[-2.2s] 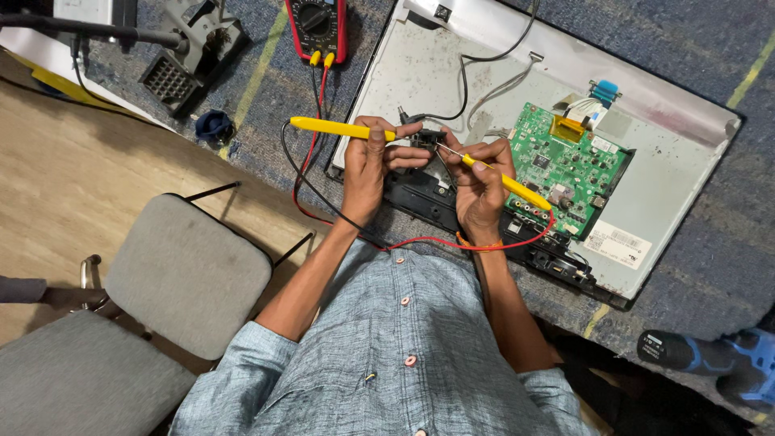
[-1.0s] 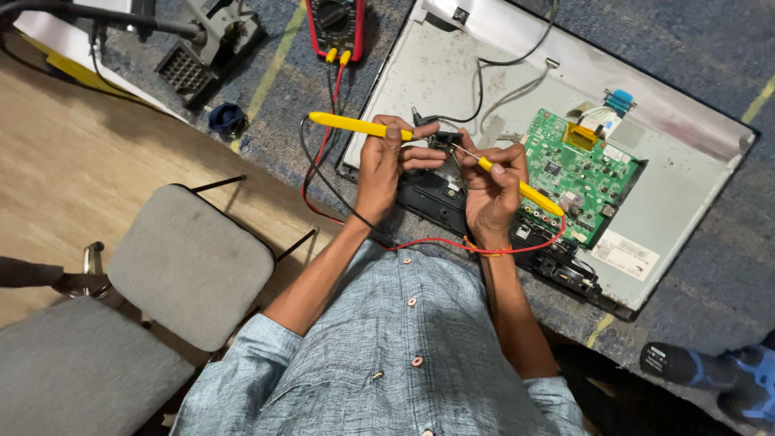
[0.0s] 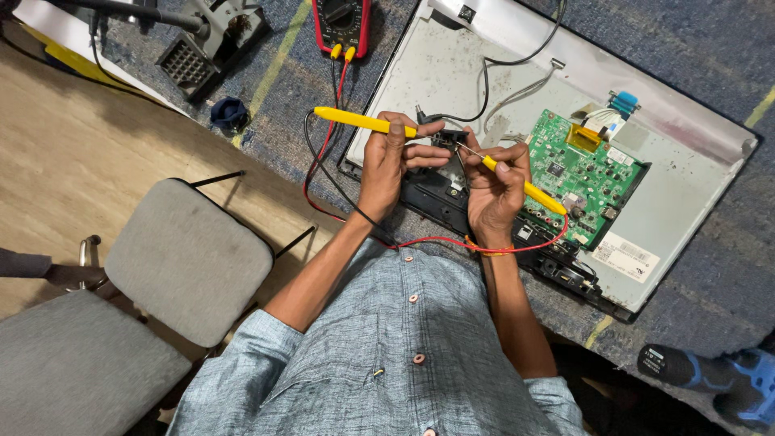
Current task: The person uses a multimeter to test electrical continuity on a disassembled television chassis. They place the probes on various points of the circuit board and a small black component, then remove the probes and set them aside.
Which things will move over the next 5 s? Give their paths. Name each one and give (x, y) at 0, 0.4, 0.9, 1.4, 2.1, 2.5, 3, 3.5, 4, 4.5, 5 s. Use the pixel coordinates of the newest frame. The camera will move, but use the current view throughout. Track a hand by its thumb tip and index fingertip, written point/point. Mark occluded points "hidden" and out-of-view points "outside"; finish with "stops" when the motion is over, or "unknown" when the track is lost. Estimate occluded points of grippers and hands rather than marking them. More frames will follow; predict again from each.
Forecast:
yellow multimeter probe with black lead: (363, 122) (364, 121) (363, 122) (368, 122) (379, 106) (407, 120) (411, 125) (412, 129) (412, 133) (412, 133) (403, 133)
yellow multimeter probe with red lead: (527, 187) (527, 187) (527, 188) (529, 204) (507, 174) (490, 175) (510, 205) (502, 214) (500, 204) (500, 205) (513, 189)
left hand: (391, 121)/(410, 128) (392, 121)/(411, 128) (391, 121)/(410, 128) (398, 122)/(415, 129) (410, 110)/(424, 121) (443, 123)/(441, 126) (447, 125)/(444, 128) (446, 130)/(445, 130) (447, 132)/(445, 131) (446, 132)/(445, 131) (438, 131)/(436, 133)
right hand: (501, 162)/(500, 157) (502, 164)/(501, 158) (501, 164)/(501, 158) (517, 155)/(512, 144) (478, 135)/(484, 131) (481, 141)/(483, 136) (501, 160)/(495, 146) (490, 177)/(493, 164) (477, 176)/(485, 166) (478, 175)/(484, 167) (482, 160)/(487, 153)

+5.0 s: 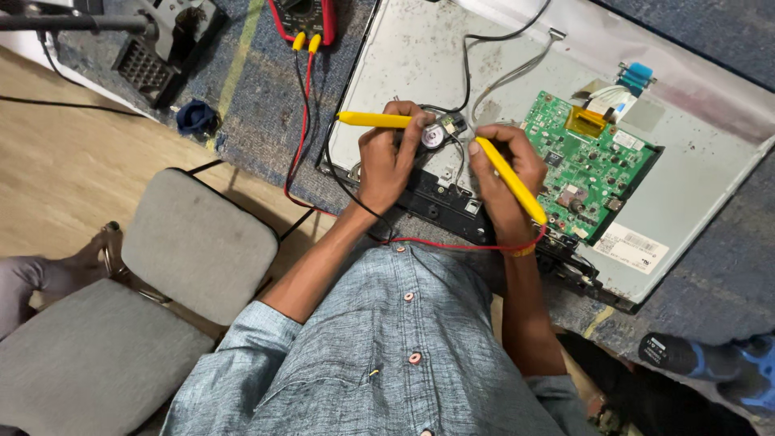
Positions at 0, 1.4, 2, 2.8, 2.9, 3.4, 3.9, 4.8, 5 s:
yellow multimeter probe with red lead: (511, 179) (514, 135) (513, 135) (511, 137) (512, 136) (511, 135) (513, 133) (508, 124) (508, 123)
right hand: (475, 146)/(481, 138) (459, 115)/(471, 124) (458, 114)/(469, 123) (457, 117)/(467, 125) (458, 115)/(468, 125) (456, 116)/(468, 125) (456, 115)/(468, 122) (454, 108)/(466, 122) (455, 106)/(466, 123)

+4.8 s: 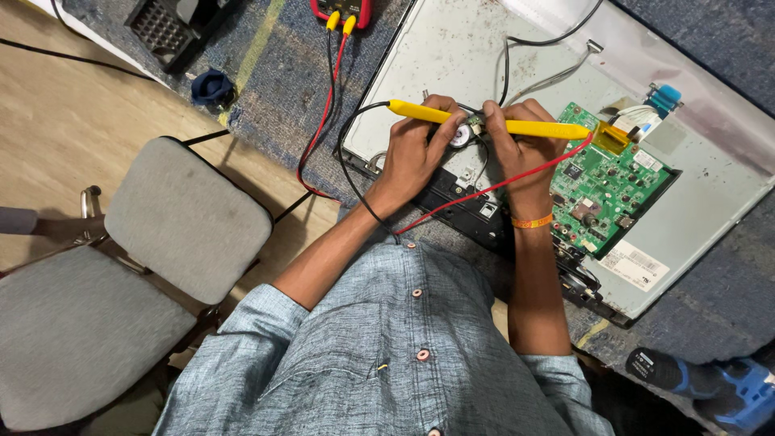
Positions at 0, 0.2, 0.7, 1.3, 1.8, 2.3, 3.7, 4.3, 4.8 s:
yellow multimeter probe with red lead: (541, 128) (541, 128) (551, 175) (498, 179) (519, 184) (537, 169) (520, 199) stops
right hand: (489, 105)/(497, 121) (490, 104)/(497, 122) (506, 125)/(508, 114) (480, 136)/(490, 136) (502, 136)/(511, 129) (496, 135)/(507, 122) (495, 162)/(507, 161) stops

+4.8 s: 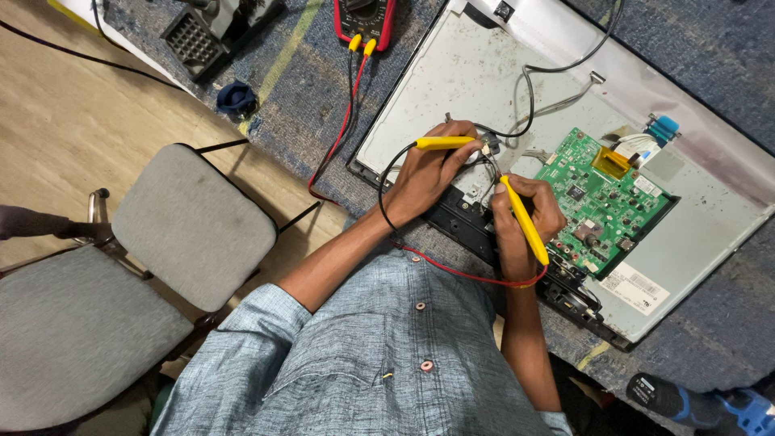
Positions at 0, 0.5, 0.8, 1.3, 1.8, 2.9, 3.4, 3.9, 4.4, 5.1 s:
yellow multimeter probe with black lead: (446, 143) (447, 143) (448, 143) (450, 143) (449, 142) (410, 143) (298, 149) (361, 147) (410, 138) (417, 143)
yellow multimeter probe with red lead: (524, 220) (525, 220) (525, 220) (526, 220) (526, 219) (519, 233) (457, 161) (499, 177) (509, 231) (505, 230)
small black component with round silver part: (483, 147) (483, 147) (485, 147) (484, 149) (485, 150) (469, 156) (425, 143) (451, 162) stops
left hand: (475, 146)/(473, 134) (475, 146)/(472, 136) (475, 146)/(472, 135) (474, 148)/(473, 136) (477, 146)/(472, 136) (450, 132)/(457, 123) (330, 127)/(340, 115) (403, 136)/(409, 128) (446, 142)/(443, 139) (451, 147)/(447, 141)
right hand: (503, 185)/(513, 185) (503, 184)/(511, 186) (505, 185)/(512, 185) (506, 185)/(513, 186) (505, 185)/(512, 186) (501, 182)/(507, 174) (444, 158)/(446, 132) (473, 151)/(488, 123) (484, 199)/(490, 191) (483, 200)/(489, 193)

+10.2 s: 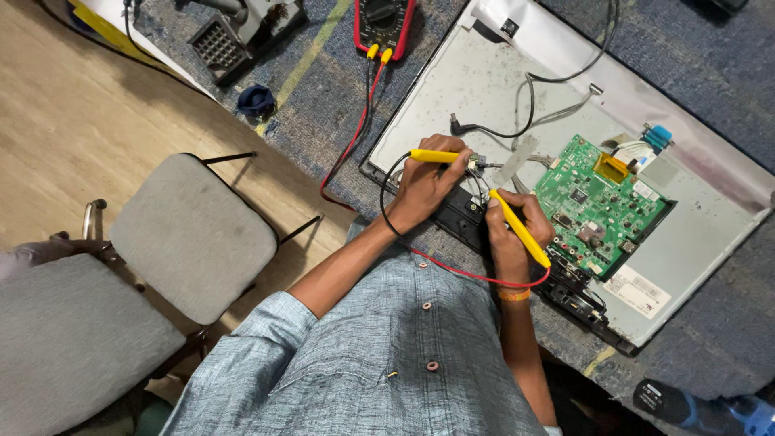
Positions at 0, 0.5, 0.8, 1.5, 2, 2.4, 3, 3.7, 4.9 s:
yellow multimeter probe with black lead: (437, 156) (442, 155) (424, 153) (395, 55) (330, 66) (420, 154) (426, 143) stops
left hand: (467, 155)/(462, 152) (468, 156)/(462, 154) (446, 147)/(450, 138) (385, 23)/(386, 11) (371, 25)/(348, 19) (457, 157)/(452, 146) (459, 150)/(455, 145) (466, 153)/(461, 146) (460, 151)/(456, 146)

